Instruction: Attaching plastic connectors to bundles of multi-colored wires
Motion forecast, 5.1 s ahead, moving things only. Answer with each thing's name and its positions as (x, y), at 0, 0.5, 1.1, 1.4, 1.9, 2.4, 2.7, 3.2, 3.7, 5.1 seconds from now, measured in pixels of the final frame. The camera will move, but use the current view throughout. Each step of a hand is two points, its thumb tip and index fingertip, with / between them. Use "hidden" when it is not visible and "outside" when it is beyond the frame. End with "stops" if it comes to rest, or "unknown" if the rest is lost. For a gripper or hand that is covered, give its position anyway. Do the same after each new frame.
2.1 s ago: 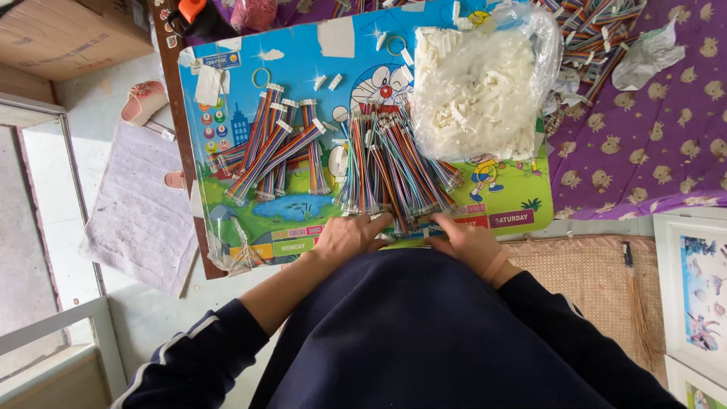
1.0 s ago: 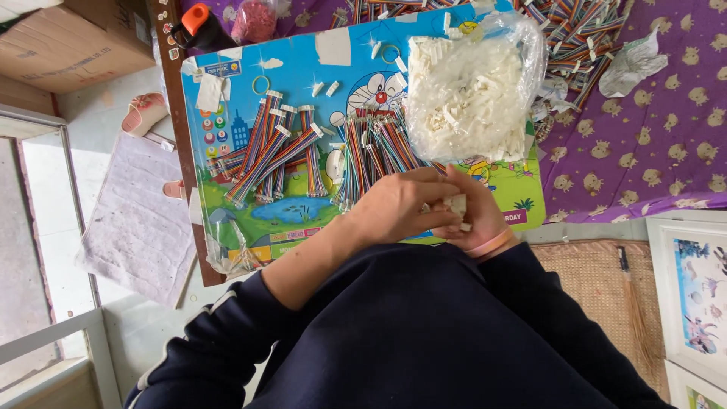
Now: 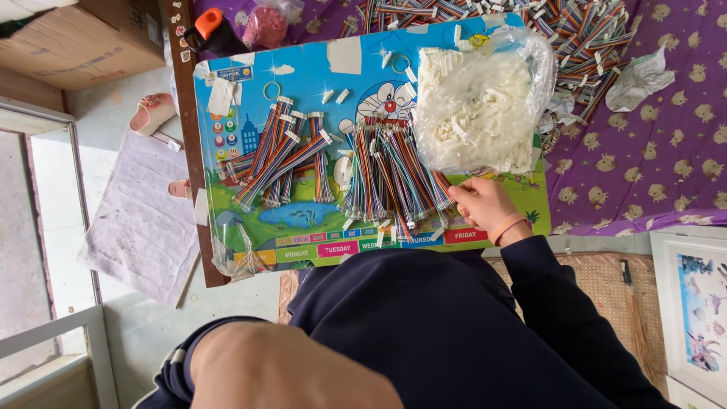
handful of white plastic connectors: (483, 226) (468, 236) (467, 224) (466, 217) (465, 205) (454, 201) (457, 208) (448, 204) (444, 182) (444, 194)
multi-colored wire ribbon: (441, 184) (411, 179) (384, 132) (376, 134) (388, 153) (375, 216) (374, 216) (379, 210) (368, 213) (372, 201)
left hand: (328, 370)/(356, 367) (406, 198)/(413, 201) (411, 178)/(406, 199) (410, 161)/(409, 193) (387, 122)/(396, 138) (413, 180)/(416, 195) (412, 182)/(410, 192) (415, 175)/(415, 186) (402, 184)/(406, 189) (408, 175)/(411, 184)
right hand: (452, 188)/(455, 196) (434, 202)/(418, 211) (415, 201)/(420, 216) (403, 208)/(419, 224) (421, 168)/(409, 182) (416, 157)/(405, 164) (422, 157)/(416, 178) (414, 154)/(411, 168) (437, 158)/(404, 150) (419, 157)/(410, 158)

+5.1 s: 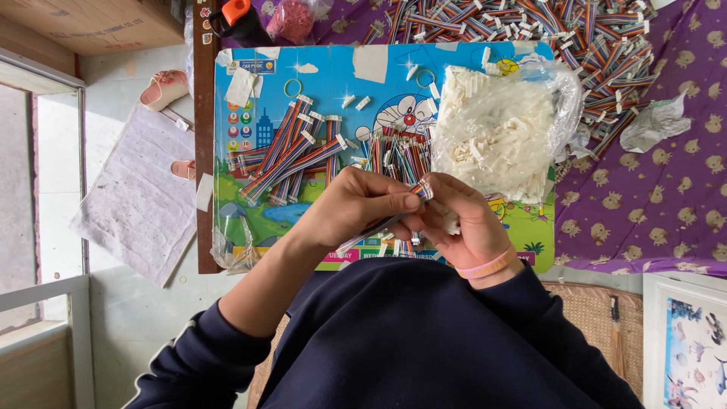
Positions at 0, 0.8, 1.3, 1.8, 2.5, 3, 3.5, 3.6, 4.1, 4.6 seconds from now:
handful of white plastic connectors: (451, 223) (471, 234) (468, 232) (478, 231) (481, 238) (476, 225) (472, 215) (472, 213) (473, 231) (470, 211)
multi-colored wire ribbon: (379, 225) (358, 233) (360, 232) (360, 232) (359, 232) (360, 231) (365, 230) (364, 230) (371, 221) (373, 224)
small white plastic connector: hidden (424, 209) (428, 208) (440, 203) (432, 216) (429, 213) (428, 213) (428, 213) (429, 203) (426, 203)
left hand: (419, 203)/(421, 213) (407, 231)/(409, 234) (411, 227)/(410, 228) (412, 226)/(414, 227) (414, 236)/(415, 234) (412, 225)/(412, 230) (414, 225)/(413, 230) (415, 226)/(413, 230) (417, 218)/(413, 230) (409, 216)/(413, 238)
right hand: (430, 182)/(422, 182) (435, 218)/(422, 205) (436, 209)/(421, 201) (448, 205)/(436, 196) (441, 222)/(431, 211) (434, 216)/(424, 208) (432, 217)/(431, 211) (431, 217)/(430, 209) (433, 214)/(429, 207) (427, 211)/(424, 207)

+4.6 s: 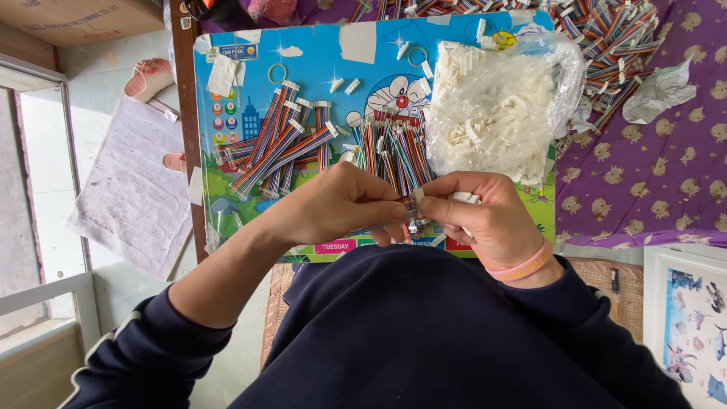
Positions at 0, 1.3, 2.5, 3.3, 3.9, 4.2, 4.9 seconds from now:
handful of white plastic connectors: (466, 202) hidden hidden (460, 243) (468, 226) (473, 216) (464, 218)
multi-colored wire ribbon: (363, 223) (257, 130) stops
multi-colored wire ribbon: hidden (441, 187) (440, 192) (411, 140) (383, 173) (388, 225) (378, 228)
small white plastic connector: (418, 199) (280, 93) stops
left hand: (402, 211)/(407, 234) (358, 165)/(356, 138) (423, 200)/(430, 208) (433, 204)/(426, 222) (391, 125)/(402, 140) (437, 191)/(438, 207) (425, 194)/(423, 212)
right hand: (421, 203)/(418, 199) (441, 216)/(450, 221) (456, 209)/(463, 213) (430, 208)/(423, 212) (423, 203)/(424, 232) (439, 167)/(428, 175) (436, 163)/(439, 193)

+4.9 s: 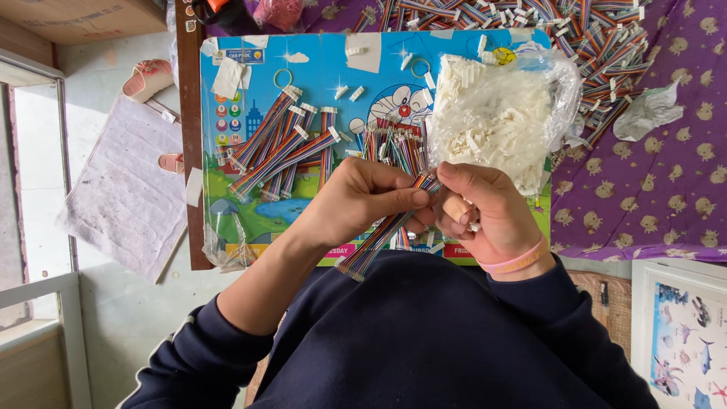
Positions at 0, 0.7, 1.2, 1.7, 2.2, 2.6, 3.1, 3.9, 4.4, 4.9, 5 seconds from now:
handful of white plastic connectors: (468, 223) (465, 215) (466, 242) (468, 241) (470, 241) (470, 242) (472, 240) (463, 216) (455, 212) stops
multi-colored wire ribbon: (384, 231) (373, 230) (379, 244) (372, 246) (361, 237) (354, 237) (350, 240) (361, 233) (365, 223) (369, 219) (372, 216)
small white plastic connector: hidden hidden hidden hidden (431, 217) (427, 216) (426, 216) (424, 211) (418, 206) (416, 201) (417, 199)
left hand: (432, 199)/(430, 215) (418, 204)/(419, 212) (421, 234)/(424, 233) (421, 244)/(423, 241) (413, 235)/(413, 233) (409, 234)/(409, 232) (410, 236)/(409, 235) (415, 222)/(414, 236) (404, 215)/(403, 233) (405, 204)/(399, 228) (405, 200)/(403, 226)
right hand: (442, 169)/(444, 198) (450, 195)/(414, 170) (431, 211)/(424, 198) (433, 210)/(415, 201) (441, 220)/(427, 204) (435, 220)/(421, 200) (431, 217)/(421, 210) (427, 218)/(422, 213) (417, 213)/(414, 210) (416, 204)/(413, 198) (417, 202)/(414, 200)

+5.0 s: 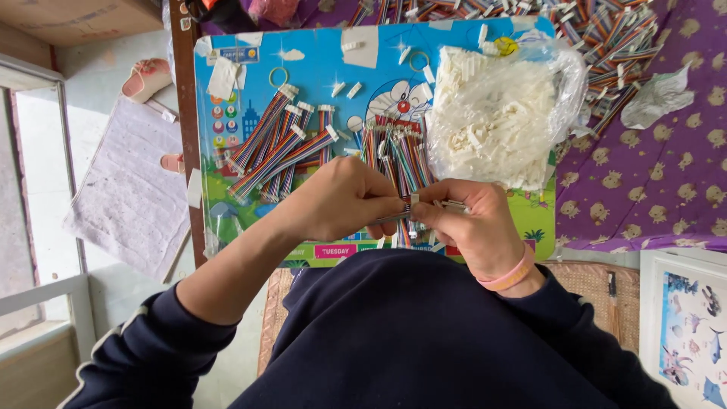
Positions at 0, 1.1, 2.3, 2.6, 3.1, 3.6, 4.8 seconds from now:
handful of white plastic connectors: (454, 207) (474, 255) (478, 206) (475, 207) (471, 208) (466, 208) (456, 227)
multi-colored wire ribbon: (369, 219) (293, 170) stops
multi-colored wire ribbon: hidden (431, 139) (399, 212) (395, 216) (394, 222) (388, 223) (376, 238)
small white plastic connector: (415, 201) (318, 133) stops
left hand: (402, 202)/(401, 229) (452, 211)/(459, 223) (448, 173)/(444, 189) (443, 174)/(439, 190) (438, 179)/(433, 197) (439, 183)/(435, 203) (420, 204)/(413, 220)
right hand: (416, 203)/(413, 201) (444, 221)/(442, 228) (447, 155)/(431, 157) (438, 153)/(428, 152) (430, 149)/(422, 155) (431, 163)/(418, 168) (422, 177)/(411, 183)

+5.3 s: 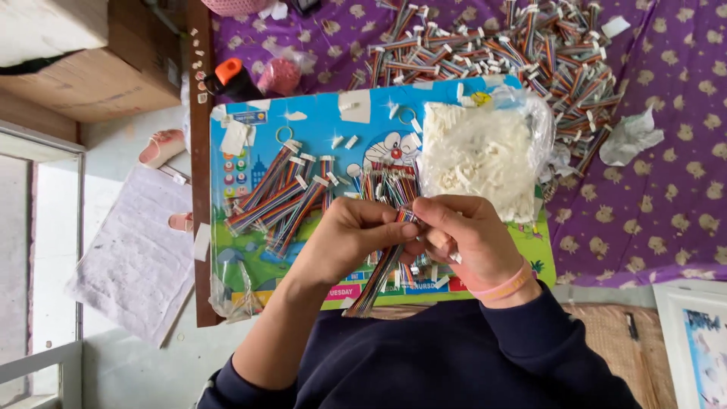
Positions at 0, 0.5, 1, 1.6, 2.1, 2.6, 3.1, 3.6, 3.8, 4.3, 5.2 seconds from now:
handful of white plastic connectors: (454, 254) (456, 247) (457, 240) (453, 244) (469, 242) (475, 242) (482, 242) (481, 244) (479, 244) (477, 248) (455, 232)
multi-colored wire ribbon: (381, 268) (375, 288) (380, 250) (385, 249) (376, 236) (377, 243) (364, 242) (364, 242) (361, 242) (362, 245) (364, 249)
small white plastic connector: hidden hidden hidden hidden (422, 211) (430, 220) (430, 216) (429, 218) (428, 220) (427, 222) (415, 226)
left hand: (424, 232)/(410, 251) (426, 249)/(419, 261) (416, 219)/(419, 232) (426, 236)/(429, 243) (413, 220)/(417, 229) (423, 234)/(429, 240) (415, 233)/(420, 238) (417, 234)/(419, 239) (414, 234)/(415, 237) (414, 234)/(415, 240) (403, 234)/(403, 252)
right hand: (417, 205)/(413, 225) (413, 223)/(407, 236) (451, 215)/(410, 197) (429, 207)/(422, 213) (436, 220)/(418, 217) (430, 219)/(415, 214) (441, 221)/(425, 207) (439, 221)/(426, 206) (436, 227)/(424, 210) (433, 228)/(423, 218) (414, 228)/(412, 225)

